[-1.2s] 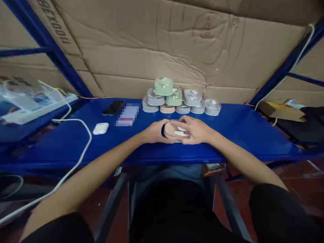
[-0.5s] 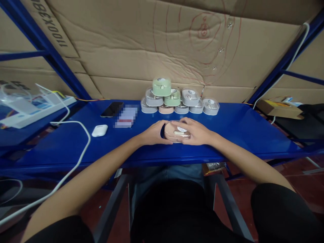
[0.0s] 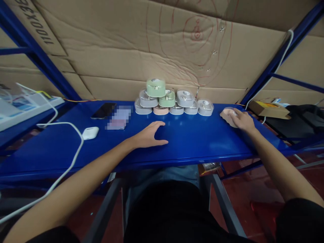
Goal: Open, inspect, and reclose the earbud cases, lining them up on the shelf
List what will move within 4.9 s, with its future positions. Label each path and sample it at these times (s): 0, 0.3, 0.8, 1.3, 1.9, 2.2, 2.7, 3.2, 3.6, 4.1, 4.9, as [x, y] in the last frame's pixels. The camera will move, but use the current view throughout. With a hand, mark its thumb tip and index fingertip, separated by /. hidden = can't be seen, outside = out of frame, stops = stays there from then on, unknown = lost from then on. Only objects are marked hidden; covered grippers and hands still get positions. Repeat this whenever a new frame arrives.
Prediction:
peach oval case: [229, 116] [218, 107] stops
gray oval case: [185, 99] [185, 99] [185, 99] [189, 102] [168, 132] [170, 132] [157, 117] [166, 123] [171, 133] stops
clear plastic lid: hidden hidden hidden hidden [169, 128] [190, 112] [187, 117] [189, 118] [189, 115] [180, 117] [172, 125]
left hand: [168, 142]/[166, 125] [168, 142]/[166, 126] [168, 143]/[167, 128] [168, 141]/[166, 124] [168, 144]/[165, 116] [167, 142]/[171, 133] [157, 122]/[155, 122] [161, 130]/[161, 125] [167, 144]/[168, 122] [166, 143]/[165, 118] [168, 146]/[163, 115]
right hand: [230, 113]/[232, 111] [219, 104]/[221, 103] [189, 99]/[197, 91] [189, 107]/[195, 99] [169, 143]/[163, 120] [185, 120]/[185, 109] [184, 124]/[184, 112] [184, 127]/[184, 114] [184, 123]/[186, 111] [177, 128]/[175, 110] [172, 138]/[168, 117]

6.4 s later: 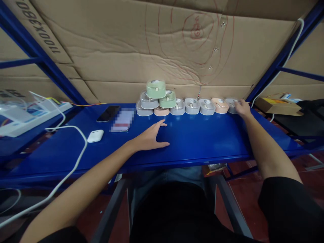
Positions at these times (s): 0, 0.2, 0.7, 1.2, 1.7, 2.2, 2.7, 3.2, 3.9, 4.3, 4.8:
gray oval case: [192, 106] [192, 106] [191, 109] [174, 136] [173, 136] [159, 121] [172, 136] [171, 135] [193, 123] [191, 111] [189, 106]
clear plastic lid: hidden hidden hidden [176, 132] [194, 116] [193, 120] [194, 118] [172, 130] hidden hidden hidden
left hand: [169, 144]/[168, 122] [170, 144]/[167, 122] [170, 144]/[168, 123] [169, 150]/[168, 118] [169, 147]/[174, 133] [162, 129]/[157, 126] [169, 146]/[171, 126] [170, 149]/[167, 118] [168, 146]/[167, 122] stops
right hand: [237, 102]/[238, 101] [237, 97]/[243, 92] [186, 118]/[189, 109] [177, 147]/[169, 123] [190, 124]/[190, 111] [192, 131]/[191, 116] [192, 126]/[193, 114] [172, 143]/[167, 123] [192, 127]/[198, 115] [186, 120]/[194, 109] [188, 110]/[189, 105]

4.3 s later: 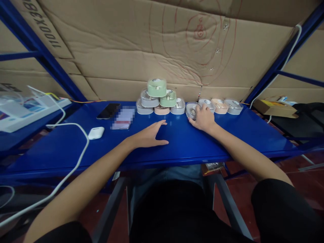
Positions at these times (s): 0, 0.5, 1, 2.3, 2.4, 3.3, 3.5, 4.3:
green oval case: [156, 88] [156, 88] [150, 84] [174, 129] [170, 119] [175, 133] [175, 133] [186, 137]
clear plastic lid: hidden hidden hidden [195, 116] [194, 119] [194, 112] [190, 115] [187, 134]
left hand: [169, 142]/[168, 121] [169, 142]/[167, 122] [169, 142]/[168, 121] [169, 138]/[172, 130] [165, 129]/[167, 123] [171, 145]/[171, 121] [171, 145]/[169, 120] [170, 143]/[169, 124]
right hand: [186, 119]/[195, 109] [189, 109]/[190, 104] [144, 89]/[156, 75] [194, 127]/[189, 112] [193, 130]/[188, 114] [191, 122]/[192, 107] [187, 126]/[185, 108] [189, 150]/[182, 128]

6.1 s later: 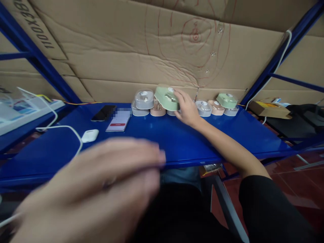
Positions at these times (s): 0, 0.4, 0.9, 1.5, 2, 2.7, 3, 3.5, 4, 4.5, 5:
green oval case: [167, 98] [170, 129] [172, 134] [160, 115] [163, 117] [174, 133] [173, 133] [173, 134] [171, 133] [191, 107] [209, 99]
clear plastic lid: hidden [170, 124] [178, 121] [188, 117] [187, 119] [182, 115] [178, 123] [175, 128] [172, 129] hidden hidden
right hand: [173, 111]/[168, 92] [176, 138]/[171, 122] [177, 133]/[173, 115] [185, 126]/[185, 113] [186, 130]/[185, 117] [180, 128]/[179, 108] [177, 135]/[173, 115] [175, 142]/[169, 121] [173, 144]/[165, 124] [189, 120]/[193, 101] [203, 99]/[214, 96]

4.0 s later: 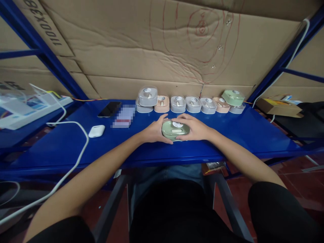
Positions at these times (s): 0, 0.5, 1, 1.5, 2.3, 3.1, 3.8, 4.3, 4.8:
green oval case: [175, 130] [196, 104] [214, 96] [215, 97] [216, 96] [217, 98] stops
gray oval case: [178, 104] [178, 104] [178, 104] [178, 104] [178, 104] [178, 104] [177, 108] [173, 129] [177, 130]
clear plastic lid: hidden hidden hidden hidden hidden hidden hidden [173, 125] [190, 112]
left hand: [172, 144]/[170, 115] [172, 133]/[169, 115] [172, 133]/[170, 118] [172, 134]/[170, 120] [172, 137]/[170, 124] [171, 138]/[170, 126] [172, 135]/[171, 123] [172, 144]/[173, 116] [172, 139]/[177, 131]
right hand: [176, 141]/[169, 121] [194, 117]/[197, 98] [208, 96]/[219, 93] [213, 94]/[219, 92] [213, 97]/[219, 93] [215, 101]/[217, 93] [172, 117]/[175, 108] [174, 141]/[166, 117] [187, 118]/[189, 110]

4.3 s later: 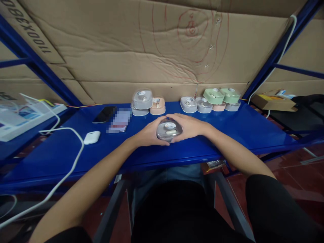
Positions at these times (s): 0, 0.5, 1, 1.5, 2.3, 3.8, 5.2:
gray oval case: [169, 130] [173, 131] [159, 118] [173, 127] [174, 131] [171, 130] [171, 131]
clear plastic lid: [170, 126] [186, 112] [188, 116] [189, 116] [186, 110] [172, 126] [171, 127]
left hand: [170, 145]/[169, 117] [169, 140]/[174, 132] [161, 125]/[157, 121] [169, 138]/[170, 129] [170, 144]/[170, 122] [170, 144]/[166, 117] [171, 144]/[169, 118]
right hand: [171, 142]/[162, 119] [183, 118]/[185, 110] [187, 126]/[187, 115] [187, 125]/[188, 114] [184, 120]/[186, 105] [173, 139]/[166, 121] [173, 141]/[167, 124]

